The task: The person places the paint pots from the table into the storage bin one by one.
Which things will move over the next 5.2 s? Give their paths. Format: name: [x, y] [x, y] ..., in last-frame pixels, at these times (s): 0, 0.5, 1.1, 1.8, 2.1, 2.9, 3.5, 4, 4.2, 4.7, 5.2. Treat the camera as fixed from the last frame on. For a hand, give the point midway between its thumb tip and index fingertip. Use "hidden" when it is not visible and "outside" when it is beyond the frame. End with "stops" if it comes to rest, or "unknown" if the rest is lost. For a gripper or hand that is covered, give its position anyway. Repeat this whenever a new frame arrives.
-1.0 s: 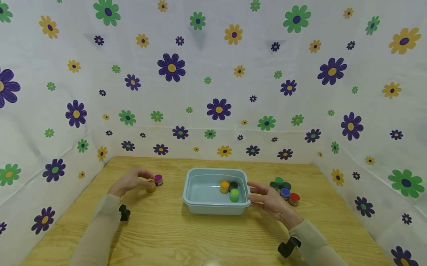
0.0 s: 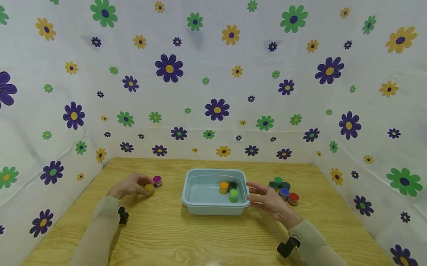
ochre-lidded paint pot: [149, 189] [152, 185] [166, 178] [182, 173] [189, 174] [205, 180] [217, 189] [221, 194] stops
left hand: [155, 187] [158, 183] [172, 176] [188, 172] [194, 173] [210, 178] [221, 188] [225, 192] stops

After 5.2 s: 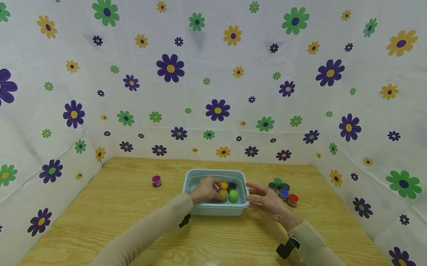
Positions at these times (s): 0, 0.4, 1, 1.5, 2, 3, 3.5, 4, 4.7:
left hand: [224, 192] [224, 191] [222, 188] [216, 177] [203, 170] [171, 165] [161, 170] [161, 176] [163, 178]

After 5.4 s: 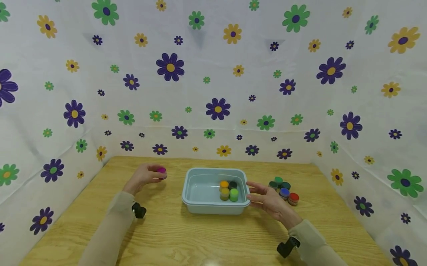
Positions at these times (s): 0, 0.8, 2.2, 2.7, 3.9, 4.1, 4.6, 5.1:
magenta-lidded paint pot: [161, 172] [177, 167] [205, 173] [211, 178] [212, 187] [213, 187] stops
left hand: [168, 169] [183, 165] [209, 172] [215, 176] [216, 186] stops

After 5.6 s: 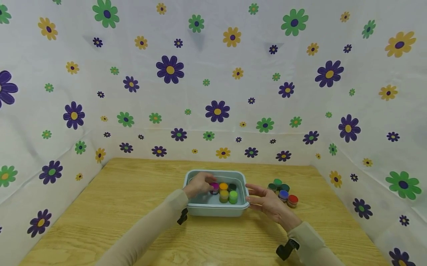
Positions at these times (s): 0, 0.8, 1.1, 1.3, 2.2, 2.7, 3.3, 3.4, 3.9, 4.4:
left hand: [216, 184] [208, 172] [203, 172] [198, 175] [190, 183] stops
right hand: [247, 189] [247, 189] [247, 189] [247, 189] [266, 181] [272, 182] [269, 184] [269, 184] [266, 187] [264, 191]

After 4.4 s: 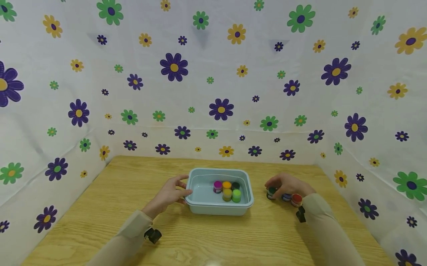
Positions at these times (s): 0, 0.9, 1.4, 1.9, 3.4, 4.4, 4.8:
dark green-lidded paint pot: [272, 193] [261, 188] [252, 184] [238, 188] [219, 193] stops
right hand: [268, 190] [257, 184] [249, 181] [235, 185] [218, 190] [217, 192] [218, 186]

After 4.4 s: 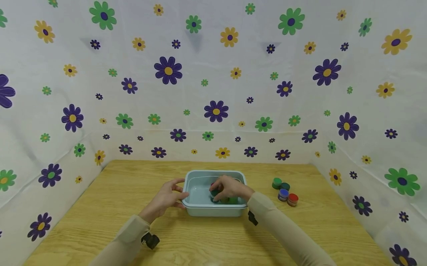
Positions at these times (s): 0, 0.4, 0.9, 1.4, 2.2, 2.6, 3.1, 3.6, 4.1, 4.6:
blue-lidded paint pot: [283, 194] [283, 194] [283, 194] [283, 194] [283, 194] [283, 194] [282, 195] [279, 196] [274, 191] [268, 186]
right hand: [214, 193] [215, 188] [225, 182] [243, 176] [272, 182] [279, 186] [279, 189] [274, 192] [270, 187] [264, 183]

